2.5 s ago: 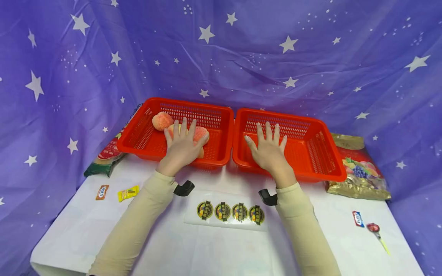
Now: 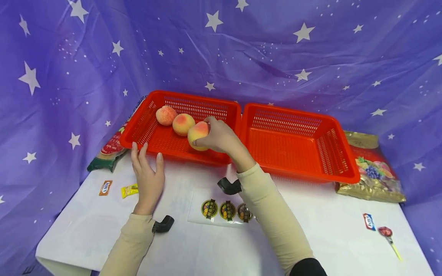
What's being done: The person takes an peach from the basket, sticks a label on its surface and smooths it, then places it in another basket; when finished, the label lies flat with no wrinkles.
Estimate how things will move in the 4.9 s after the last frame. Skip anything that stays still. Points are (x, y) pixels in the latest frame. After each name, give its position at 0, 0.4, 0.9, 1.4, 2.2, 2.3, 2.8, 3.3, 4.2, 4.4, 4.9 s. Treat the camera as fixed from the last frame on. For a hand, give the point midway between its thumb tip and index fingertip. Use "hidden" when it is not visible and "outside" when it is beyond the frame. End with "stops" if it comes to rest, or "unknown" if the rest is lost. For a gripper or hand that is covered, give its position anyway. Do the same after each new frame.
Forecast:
yellow peach with red blush: (200, 136) (221, 144) (247, 185) (267, 223) (267, 230) (268, 230) (268, 235) stops
white sticker backing sheet: (226, 210) (226, 210) (226, 210) (226, 210) (226, 210) (226, 210) (226, 210) (238, 204) (245, 183) (247, 184) (241, 203)
round black and gold label: (209, 209) (209, 209) (209, 209) (209, 209) (209, 209) (209, 209) (209, 209) (216, 205) (243, 187) (255, 194) (281, 182)
round black and gold label: (228, 211) (228, 211) (228, 211) (228, 211) (228, 211) (228, 211) (228, 211) (233, 205) hidden hidden (236, 205)
left hand: (151, 150) (152, 150) (152, 149) (152, 148) (153, 146) (153, 147) (179, 192) (202, 208) (239, 191) (235, 190) (215, 190)
right hand: (198, 134) (221, 143) (245, 188) (264, 229) (264, 232) (264, 231) (263, 240) (269, 223) (249, 195) (261, 187) (297, 184)

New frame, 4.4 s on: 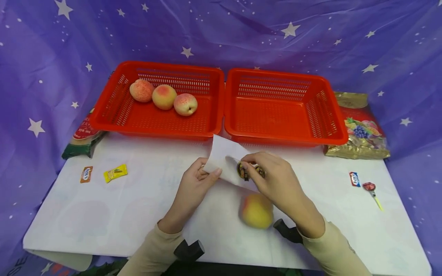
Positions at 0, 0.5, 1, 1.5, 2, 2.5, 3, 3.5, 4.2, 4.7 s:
yellow peach with red blush: (257, 211) (257, 211) (259, 210) (258, 206) (232, 179) (234, 174) (233, 174) (235, 174) (227, 169) (226, 156)
white sticker backing sheet: (231, 163) (228, 182) stops
round black and gold label: (242, 170) (269, 155) (269, 158) (265, 158) (260, 159) (248, 164) (242, 163) (242, 169) (227, 159) (224, 150)
left hand: (219, 170) (200, 170) (267, 220) (266, 210) (233, 174) (230, 173) (230, 175) (231, 176) (224, 171) (226, 157)
right hand: (246, 166) (283, 159) (284, 161) (280, 161) (275, 162) (259, 172) (245, 179) (241, 177) (329, 122) (334, 125)

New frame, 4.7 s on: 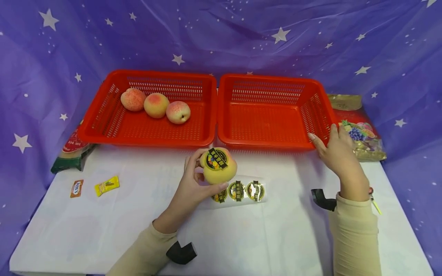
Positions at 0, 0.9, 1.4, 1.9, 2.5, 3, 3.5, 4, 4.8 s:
yellow peach with red blush: (218, 166) (252, 102) (252, 105) (252, 105) (245, 106) stops
pink speckled peach: (178, 113) (178, 113) (178, 113) (178, 113) (178, 113) (178, 113) (173, 115) (174, 115) (229, 165)
round black and gold label: (216, 159) hidden hidden hidden (238, 109) stops
left hand: (219, 167) (255, 98) (252, 104) (254, 100) (178, 156) (159, 153) stops
right hand: (328, 129) (325, 136) (325, 137) (324, 137) (303, 128) (196, 111) (171, 116) (168, 117) (230, 169)

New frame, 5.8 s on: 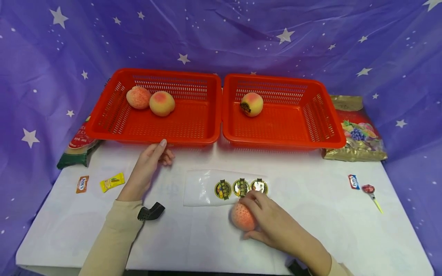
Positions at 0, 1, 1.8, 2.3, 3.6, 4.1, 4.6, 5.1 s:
pink speckled peach: (244, 215) (246, 213) (246, 213) (246, 213) (246, 213) (247, 213) (226, 186) (226, 183)
white sticker backing sheet: (227, 188) (234, 184) (224, 176) (224, 175) (224, 172) stops
round black and gold label: (223, 189) (235, 184) (232, 178) (235, 178) (246, 171) (253, 169) (246, 168) (234, 187)
left hand: (166, 150) (199, 183) (207, 169) (211, 167) (193, 169) (257, 218) (230, 182) (227, 180)
right hand: (242, 223) (256, 183) (232, 183) (232, 180) (249, 174) (257, 169) (257, 170) (244, 183)

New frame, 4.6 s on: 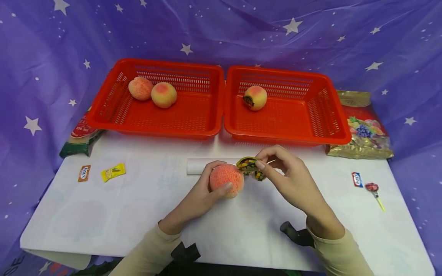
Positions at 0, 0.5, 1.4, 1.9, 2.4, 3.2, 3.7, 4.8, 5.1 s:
pink speckled peach: (227, 180) (226, 178) (228, 180) (227, 178) (224, 174) (239, 122) (256, 113) (254, 122) (251, 122)
round black and gold label: (247, 163) (234, 181) (233, 183) (231, 179) (226, 173) (250, 124) hidden hidden hidden
left hand: (230, 176) (227, 175) (233, 177) (231, 172) (226, 172) (249, 122) (265, 113) (261, 121) (259, 112)
right hand: (258, 165) (244, 178) (241, 176) (241, 173) (279, 149) (338, 124) (332, 129) stops

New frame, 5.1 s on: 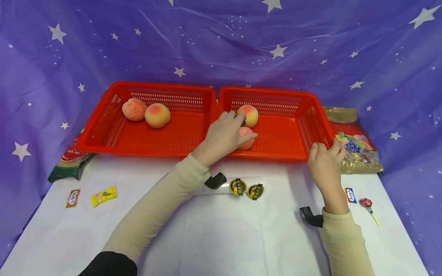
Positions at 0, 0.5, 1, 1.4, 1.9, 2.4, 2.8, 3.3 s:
left hand: (250, 130) (154, 163) (147, 162) (141, 163) stops
right hand: (321, 147) (321, 148) (324, 138) (241, 105) (163, 106) (158, 106) (147, 112) (148, 118)

